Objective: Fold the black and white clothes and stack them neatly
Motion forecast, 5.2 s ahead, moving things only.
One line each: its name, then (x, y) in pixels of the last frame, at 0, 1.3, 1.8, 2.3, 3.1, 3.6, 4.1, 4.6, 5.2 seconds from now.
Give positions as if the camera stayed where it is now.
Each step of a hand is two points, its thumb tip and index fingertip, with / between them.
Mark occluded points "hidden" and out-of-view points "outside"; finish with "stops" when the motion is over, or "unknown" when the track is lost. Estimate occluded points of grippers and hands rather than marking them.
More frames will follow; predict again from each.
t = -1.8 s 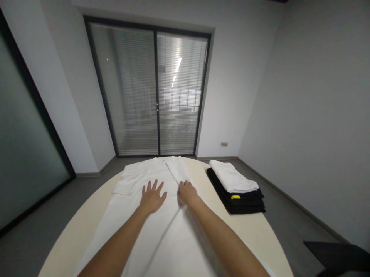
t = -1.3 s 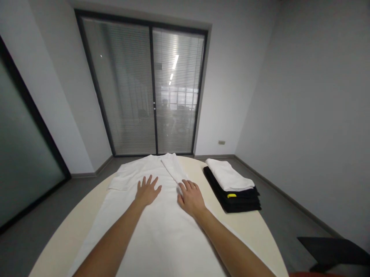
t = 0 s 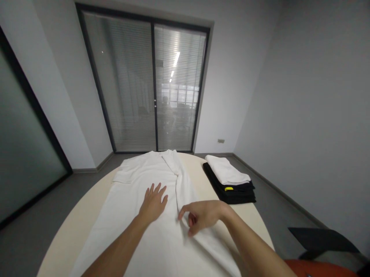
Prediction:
white T-shirt: (164, 206) (163, 205) (163, 206) (163, 206) (162, 207) (157, 204) stops
left hand: (166, 196)/(165, 187) (180, 182)/(181, 178) (183, 181)/(184, 180) (174, 180)/(176, 179) (176, 200)/(176, 190) (179, 205)/(176, 190) stops
right hand: (190, 243)/(179, 221) outside/(176, 266) (185, 263)/(172, 262) (178, 268)/(168, 263) outside (176, 172)/(176, 173) (171, 170)/(175, 170) (171, 167)/(170, 164) (172, 173)/(175, 168)

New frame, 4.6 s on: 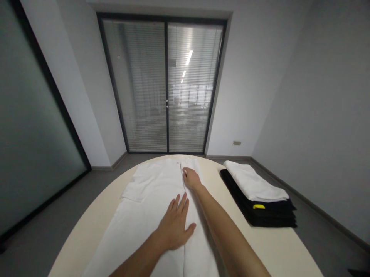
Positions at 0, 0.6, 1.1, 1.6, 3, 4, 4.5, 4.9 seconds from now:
white T-shirt: (168, 212) (169, 213) (169, 212) (173, 217) (178, 220) (183, 219) (179, 219) (176, 216)
left hand: (195, 225)/(191, 200) (194, 225)/(190, 201) (195, 224)/(189, 201) (191, 221)/(189, 201) (161, 197)/(158, 185) (156, 201)/(155, 190) (156, 202)/(154, 191) (156, 200)/(160, 197)
right hand: (184, 173)/(183, 170) (187, 181)/(189, 174) (189, 177)/(194, 172) unknown

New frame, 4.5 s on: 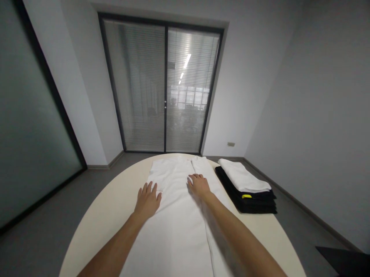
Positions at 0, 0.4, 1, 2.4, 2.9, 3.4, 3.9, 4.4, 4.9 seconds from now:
white T-shirt: (179, 208) (176, 206) (177, 205) (192, 209) (194, 209) (194, 209) (195, 209) (194, 207) (194, 204)
left hand: (159, 193)/(156, 184) (159, 191)/(162, 189) (157, 189)/(155, 182) (179, 178)/(180, 173) (181, 197)/(179, 189) unknown
right hand: (189, 181)/(189, 177) (168, 174)/(169, 169) (170, 174)/(172, 173) (188, 177)/(187, 171) (186, 180)/(182, 179) (187, 181)/(186, 174) (188, 186)/(187, 176) (185, 175)/(185, 170) unknown

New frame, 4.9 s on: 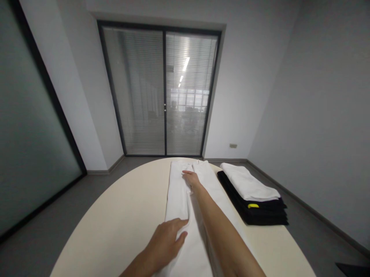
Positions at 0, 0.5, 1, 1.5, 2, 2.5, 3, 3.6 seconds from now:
white T-shirt: (194, 216) (196, 215) (196, 219) (191, 215) (194, 221) (197, 221) (199, 225) (198, 226)
left hand: (184, 232)/(189, 220) (184, 233)/(188, 218) (187, 252)/(185, 230) (177, 223)/(173, 214) outside/(180, 247) outside/(189, 259) (190, 265)/(184, 255) (172, 218)/(178, 212)

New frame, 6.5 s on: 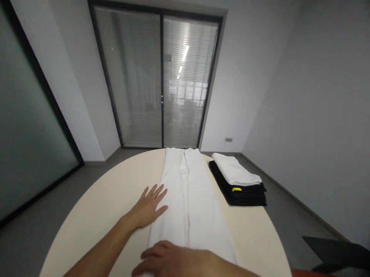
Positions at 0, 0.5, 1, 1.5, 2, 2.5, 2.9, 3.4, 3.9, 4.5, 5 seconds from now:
left hand: (167, 207)/(168, 191) (167, 203)/(168, 190) (166, 203)/(166, 197) (172, 212)/(177, 197) (175, 210)/(179, 198) (174, 200)/(177, 202) (174, 198)/(177, 200) (174, 197)/(177, 199) (179, 211)/(182, 194) (179, 216)/(182, 195) (179, 211)/(181, 195)
right hand: outside outside/(158, 230) (186, 260)/(179, 205) (182, 213)/(183, 192) (184, 204)/(184, 194) (185, 178)/(186, 179) (179, 169)/(178, 165) (174, 163)/(176, 158) (177, 164)/(177, 156) (174, 166)/(178, 161) (187, 180)/(191, 178)

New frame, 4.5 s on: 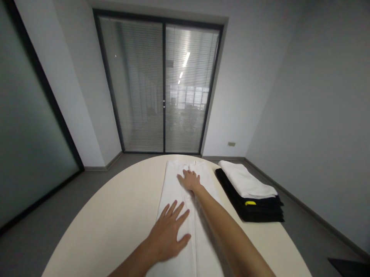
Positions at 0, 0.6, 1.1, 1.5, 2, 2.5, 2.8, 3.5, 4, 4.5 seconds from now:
left hand: (188, 238)/(191, 212) (188, 231)/(189, 211) (188, 233)/(188, 211) (180, 221)/(177, 201) (182, 237)/(181, 211) (181, 226)/(177, 205) (175, 258)/(182, 229) (182, 268)/(192, 265) (190, 263)/(190, 263) (183, 271)/(189, 237)
right hand: (179, 175)/(183, 169) (194, 191)/(198, 190) (191, 202)/(193, 192) (186, 203)/(192, 186) (186, 189)/(188, 178) (191, 255)/(187, 220) (190, 260)/(187, 214) outside outside outside

